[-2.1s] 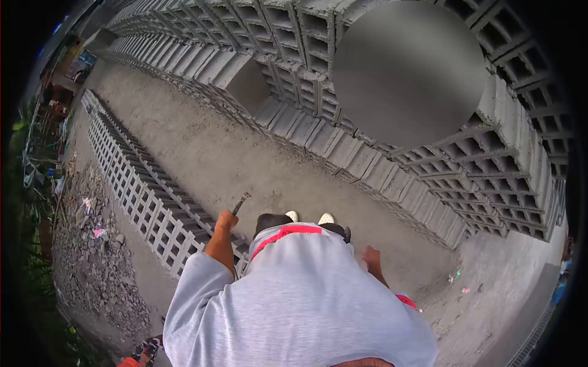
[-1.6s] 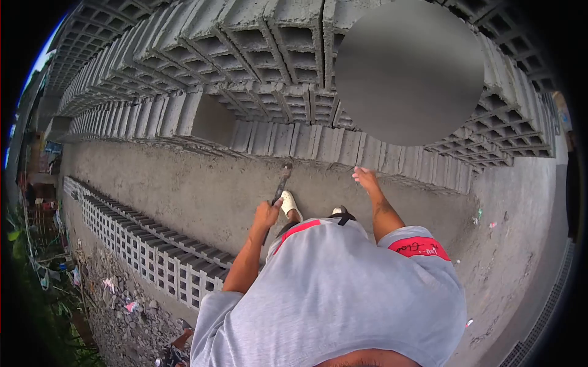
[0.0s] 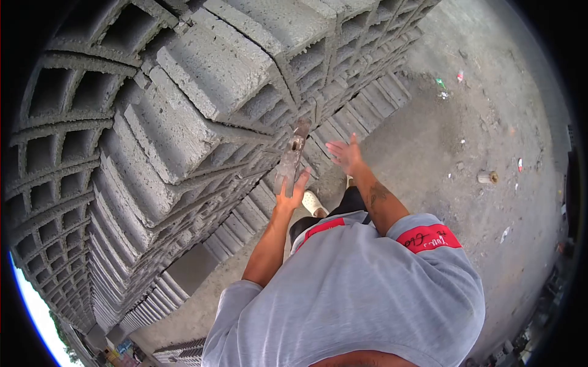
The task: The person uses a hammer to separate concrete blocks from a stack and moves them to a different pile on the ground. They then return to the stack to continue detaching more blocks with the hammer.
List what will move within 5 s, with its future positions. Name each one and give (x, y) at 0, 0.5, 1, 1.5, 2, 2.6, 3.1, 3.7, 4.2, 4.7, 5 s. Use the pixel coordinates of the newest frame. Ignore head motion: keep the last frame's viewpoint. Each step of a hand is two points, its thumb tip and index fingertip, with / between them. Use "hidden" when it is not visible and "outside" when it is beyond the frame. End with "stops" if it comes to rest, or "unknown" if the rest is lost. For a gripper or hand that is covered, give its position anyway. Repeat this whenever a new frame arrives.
claw hammer: (291, 163) (313, 128) (293, 142) (304, 142) (313, 128) (307, 141) (338, 121) (348, 104) (339, 103) (350, 137) (353, 161)
bundle of gray ladder-shaped block spacers: hidden hidden hidden (334, 128) (340, 110) (348, 111) (365, 96) (366, 90) (363, 89) (376, 87) (360, 85)
left hand: (302, 170)/(297, 174) (322, 137)/(320, 131) (307, 149)/(303, 152) (315, 156)/(308, 163) (314, 148)/(310, 151) (315, 161)/(310, 168) (358, 114)/(352, 114) (359, 109)/(355, 115) (351, 118)/(347, 125) (363, 153)/(361, 159) (369, 170)/(370, 174)
right hand: (352, 134)/(331, 142) (337, 109)/(313, 120) (334, 102)/(308, 113) (346, 105)/(328, 115) (356, 87)/(336, 98) (363, 90)/(342, 100) (363, 85)/(361, 82) (364, 81)/(355, 76) (361, 77)/(358, 75) (374, 74)/(371, 76) (356, 76)/(354, 77)

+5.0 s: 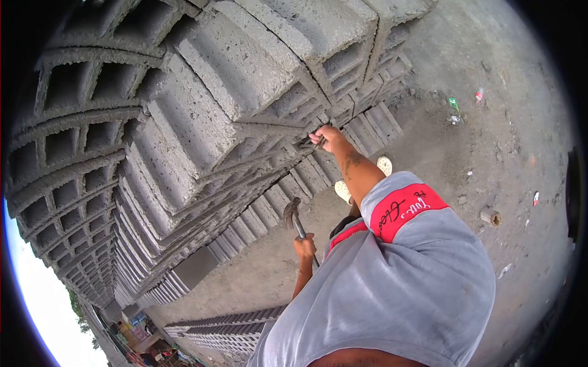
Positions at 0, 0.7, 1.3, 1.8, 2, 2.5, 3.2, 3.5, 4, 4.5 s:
claw hammer: (298, 225) (282, 190) (319, 170) (319, 157) (321, 156) (346, 150) (345, 128) (354, 131) (375, 104) (371, 106)
bundle of gray ladder-shaped block spacers: (321, 141) (351, 136) (352, 134) (346, 140) (369, 133) (377, 114) (377, 117) (390, 113) (404, 108) (405, 100)
left hand: (311, 234)/(312, 238) (313, 174)/(308, 184) (328, 163)/(322, 161) (326, 176)/(320, 182) (330, 174)/(325, 180) (367, 124)/(362, 133) (356, 145)/(352, 153) (366, 139)/(357, 135) (376, 121)/(371, 121) (381, 121)/(376, 127)
right hand: (316, 133)/(316, 131) (351, 124)/(350, 121) (350, 127)/(348, 116) (339, 126)/(340, 125) (368, 118)/(367, 119) (375, 104)/(372, 99) (376, 107)/(371, 101) (393, 95)/(388, 98) (405, 96)/(399, 91) (410, 86)/(404, 81)

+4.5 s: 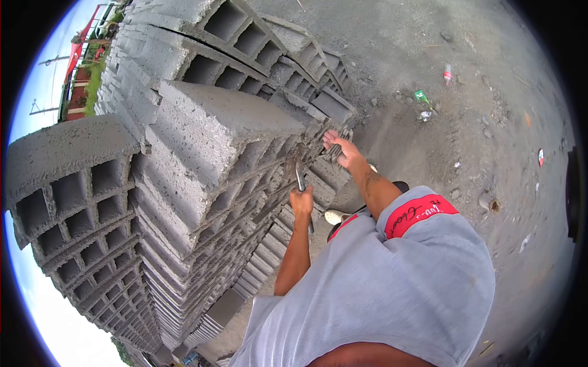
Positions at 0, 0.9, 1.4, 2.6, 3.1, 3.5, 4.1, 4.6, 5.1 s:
claw hammer: (299, 174) (303, 213) (317, 229) (361, 285) (344, 284) (344, 291) (294, 290) (289, 302) (286, 312)
bundle of gray ladder-shaped block spacers: (335, 150) (342, 180) (384, 240) (407, 293) (412, 287) (408, 291) stops
left hand: (310, 186)/(308, 191) (303, 230)/(296, 228) (307, 239)/(303, 237) (351, 296)/(346, 289) (333, 296)/(329, 290) (332, 300)/(326, 296) (291, 293)/(288, 290) (283, 305)/(281, 302) (282, 316)/(280, 314)
right hand: (333, 136)/(330, 128) (333, 206)/(337, 200) (375, 271)/(381, 265) (413, 323)/(410, 323) (429, 322)/(428, 327) (395, 318)/(393, 315) (348, 331)/(349, 330) (353, 345)/(352, 343) (339, 339)/(340, 339)

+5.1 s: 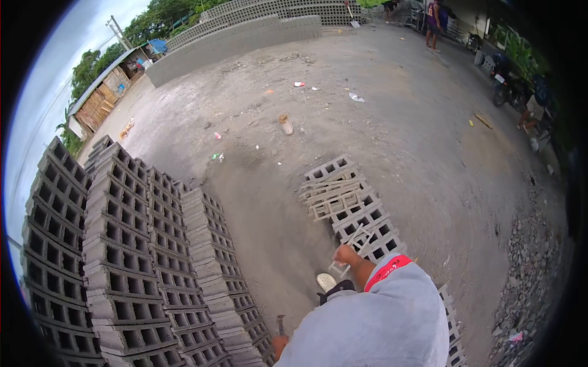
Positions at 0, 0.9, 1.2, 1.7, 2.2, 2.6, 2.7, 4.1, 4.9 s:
claw hammer: (281, 328) outside outside outside outside outside outside hidden hidden
left hand: (285, 335)/(283, 338) outside outside outside outside outside outside unknown
right hand: (336, 261)/(340, 261) (287, 326)/(289, 326) (266, 360)/(274, 354) outside outside outside outside unknown

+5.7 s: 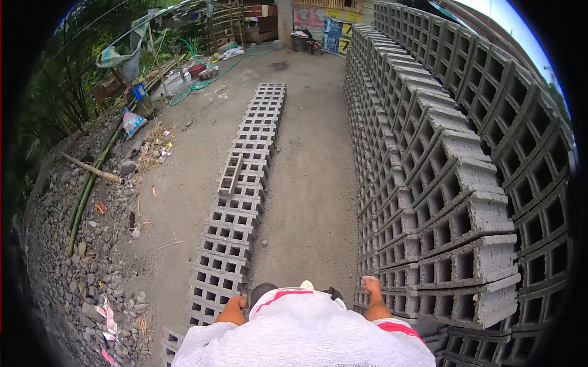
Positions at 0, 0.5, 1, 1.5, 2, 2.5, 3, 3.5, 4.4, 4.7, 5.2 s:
claw hammer: (243, 292) (258, 195) (273, 128) (285, 112) (294, 68) (317, 23) (336, 34) (341, 34) (337, 45) (338, 47) (337, 51)
left hand: (244, 308)/(242, 311) (264, 209)/(264, 208) (273, 133)/(274, 136) (285, 115)/(283, 116) (294, 69)/(293, 71) (318, 27)/(316, 24) (336, 36)/(335, 37) (342, 34)/(340, 34) (333, 45)/(332, 44) stops
right hand: (363, 277)/(362, 279) (349, 183)/(349, 185) (343, 188)/(344, 190) (345, 78)/(346, 80) (342, 93)/(342, 96) (344, 67)/(345, 70) (347, 46)/(345, 51) (350, 48)/(348, 54) (342, 55)/(342, 56) (344, 58)/(345, 59) (346, 58)/(349, 62)

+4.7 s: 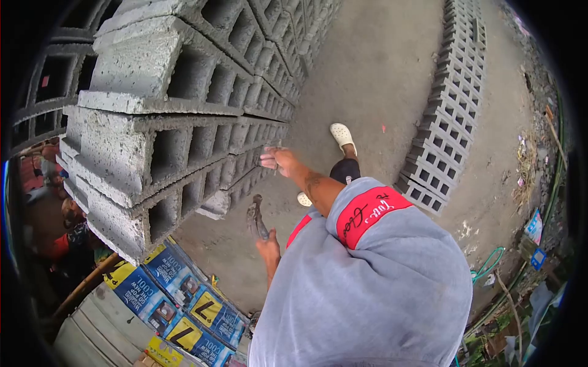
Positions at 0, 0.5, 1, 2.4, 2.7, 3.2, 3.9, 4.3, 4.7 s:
claw hammer: (258, 221) (288, 177) (257, 214) (213, 209) (227, 182) (214, 167) (245, 146) (232, 112) (246, 108)
bundle of gray ladder-shaped block spacers: (277, 160) (281, 123) (270, 154) (263, 154) (262, 135) (282, 106) (278, 98) (290, 70) (287, 59)
left hand: (273, 229)/(268, 235) (301, 184)/(302, 198) (275, 206)/(275, 217) (231, 205)/(229, 212) (236, 194)/(235, 200) (247, 144)/(242, 156) (257, 156)/(250, 160) (263, 99)/(258, 108) (266, 109)/(262, 113)
right hand: (270, 151)/(265, 150) (276, 117)/(271, 110) (260, 152)/(251, 151) (252, 141)/(253, 140) (250, 122)/(249, 130) (277, 93)/(271, 101) (265, 83)/(267, 94) (286, 54)/(278, 63) (277, 48)/(274, 58)

